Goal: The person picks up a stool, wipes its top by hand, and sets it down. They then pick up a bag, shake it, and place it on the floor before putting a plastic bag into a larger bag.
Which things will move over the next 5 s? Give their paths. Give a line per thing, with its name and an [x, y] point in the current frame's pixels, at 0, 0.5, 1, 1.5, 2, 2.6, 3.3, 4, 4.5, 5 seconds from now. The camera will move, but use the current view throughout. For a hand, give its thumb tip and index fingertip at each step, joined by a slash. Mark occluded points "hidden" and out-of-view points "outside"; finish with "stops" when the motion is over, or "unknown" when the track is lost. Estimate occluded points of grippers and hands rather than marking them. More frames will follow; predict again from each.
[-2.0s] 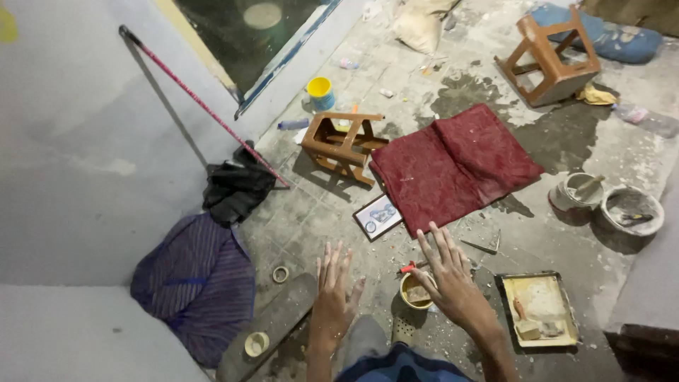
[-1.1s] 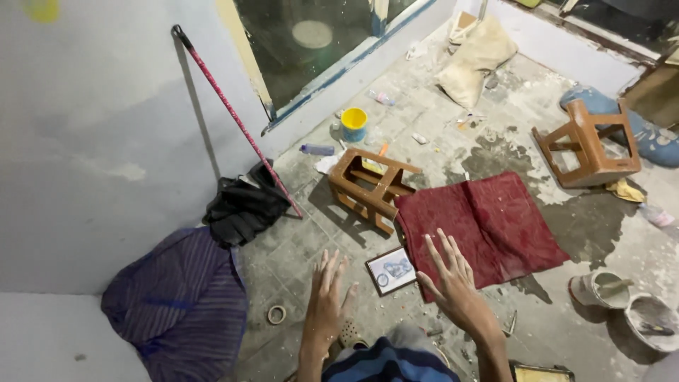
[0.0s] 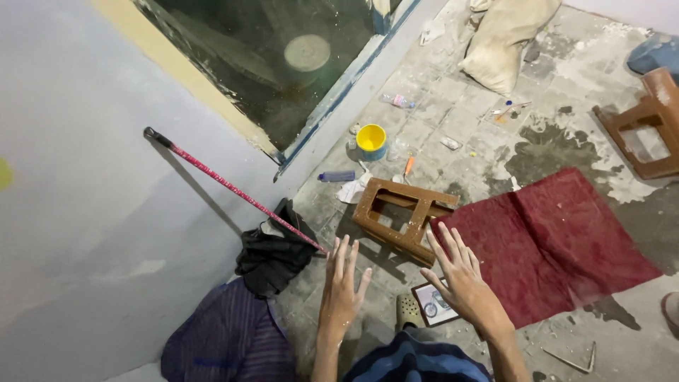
brown plastic stool: [401, 219] [401, 219] [401, 219] [401, 219] [410, 202] [403, 197] [385, 194] [456, 82] outside outside
left hand: [368, 269]/[353, 239] [357, 239]/[344, 214] [345, 208]/[334, 186] [347, 191]/[340, 179] [362, 217]/[356, 211] [353, 230]/[349, 228] [338, 188]/[351, 190] [418, 49]/[418, 53] outside outside
right hand: [422, 271]/[430, 231] [402, 241]/[411, 207] [403, 207]/[411, 175] [385, 182]/[389, 165] [378, 214]/[384, 203] [378, 204]/[387, 205] [427, 196]/[419, 201] [496, 96]/[498, 97] [538, 4]/[543, 11] outside

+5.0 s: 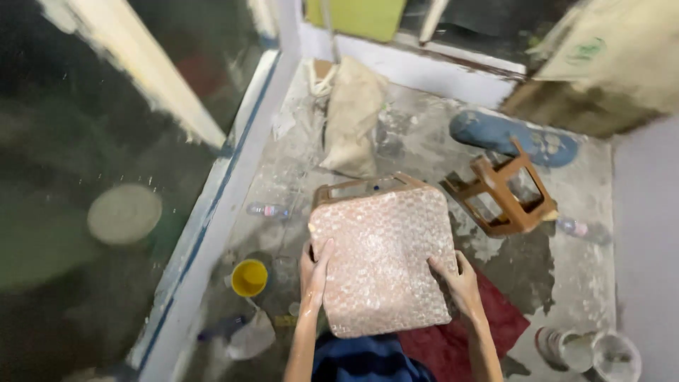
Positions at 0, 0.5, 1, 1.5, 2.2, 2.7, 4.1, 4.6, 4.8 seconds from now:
brown plastic stool: [382, 255] [311, 179] [246, 149] [226, 142] [219, 152] [234, 178] [217, 172] stops
left hand: [331, 242]/[324, 236] [269, 188]/[263, 190] [216, 177]/[219, 189] [210, 174]/[213, 187] [212, 179]/[214, 189] [248, 208]/[240, 214] [263, 160]/[252, 152] [266, 205]/[254, 204] [248, 219]/[238, 229]
right hand: [432, 259]/[436, 255] [365, 173]/[372, 168] [294, 134]/[301, 131] [261, 124]/[268, 124] [252, 138]/[259, 138] [256, 171]/[252, 154] [262, 173]/[255, 163] [256, 173]/[248, 165] [256, 148]/[251, 136]

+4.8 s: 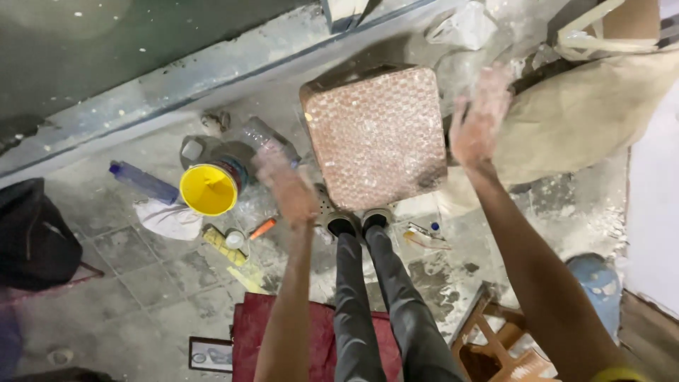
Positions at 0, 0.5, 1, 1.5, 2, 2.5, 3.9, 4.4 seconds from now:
left hand: [306, 167]/[278, 154] [333, 168]/[314, 148] [365, 168]/[350, 139] [365, 163]/[362, 136] [330, 146]/[324, 133] [342, 191]/[332, 172] [349, 171]/[347, 149] [272, 116]/[240, 120]
right hand: [458, 100]/[485, 74] [435, 138]/[455, 104] [465, 129]/[486, 101] [412, 117]/[409, 82] [382, 153]/[372, 126] [450, 121]/[464, 96] [416, 170]/[431, 149] [389, 188]/[397, 159]

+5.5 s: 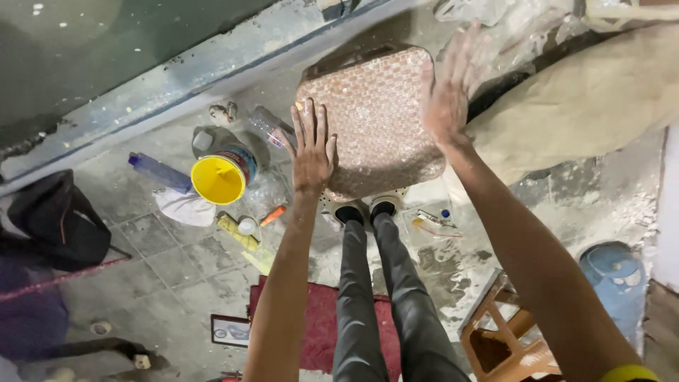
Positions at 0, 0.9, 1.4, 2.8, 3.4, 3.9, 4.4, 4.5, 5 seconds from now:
left hand: [334, 135]/[319, 106] [308, 108]/[277, 89] [327, 185]/[312, 160] unknown
right hand: [411, 71]/[431, 29] [370, 160]/[378, 127] [423, 150]/[437, 123] outside outside outside outside outside outside

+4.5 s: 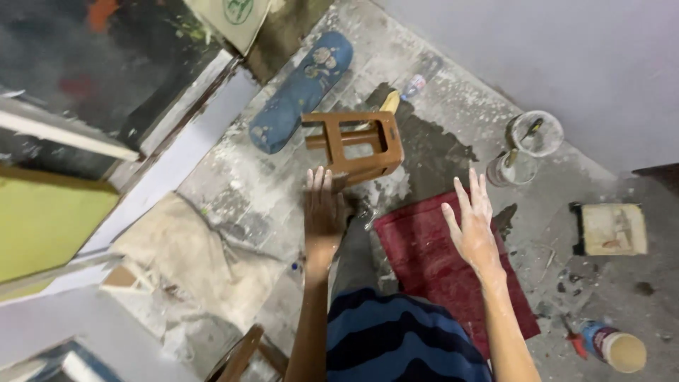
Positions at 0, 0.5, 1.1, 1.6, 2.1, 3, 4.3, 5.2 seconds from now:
brown plastic stool: [354, 146] [354, 146] [354, 146] [354, 146] [354, 146] [380, 175] [244, 271] outside
left hand: [339, 196]/[328, 171] [358, 142]/[348, 122] [383, 116]/[370, 98] [394, 134]/[384, 121] [391, 182]/[384, 173] [383, 228]/[373, 223] outside/[235, 361] outside
right hand: [445, 209]/[457, 181] [456, 149]/[465, 120] [459, 90]/[462, 61] [436, 121]/[434, 101] [406, 176]/[401, 165] [397, 193]/[396, 179] [200, 235]/[204, 237] outside

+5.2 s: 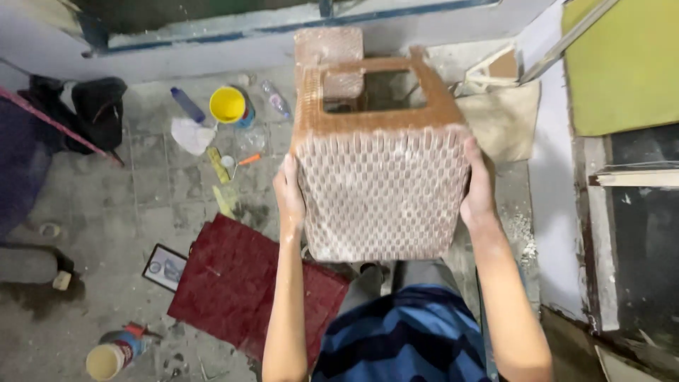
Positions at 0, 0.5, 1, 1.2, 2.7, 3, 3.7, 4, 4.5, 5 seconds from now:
brown plastic stool: [380, 170] [319, 30] [317, 1] [324, 11] outside stops
left hand: [288, 159]/[306, 161] [254, 28]/[267, 41] outside/[280, 16] [288, 6]/[288, 21] [287, 68]/[284, 67] [279, 72]/[279, 74] [286, 57]/[284, 55] [290, 52]/[287, 48] [296, 46]/[293, 41] [274, 37]/[268, 28]
right hand: [473, 142]/[451, 135] outside/[378, 8] outside outside/[371, 9] [379, 23]/[392, 12] [303, 79]/[305, 72] [304, 80]/[301, 72] [315, 79]/[308, 73] [344, 52]/[347, 45] [349, 24]/[352, 3]

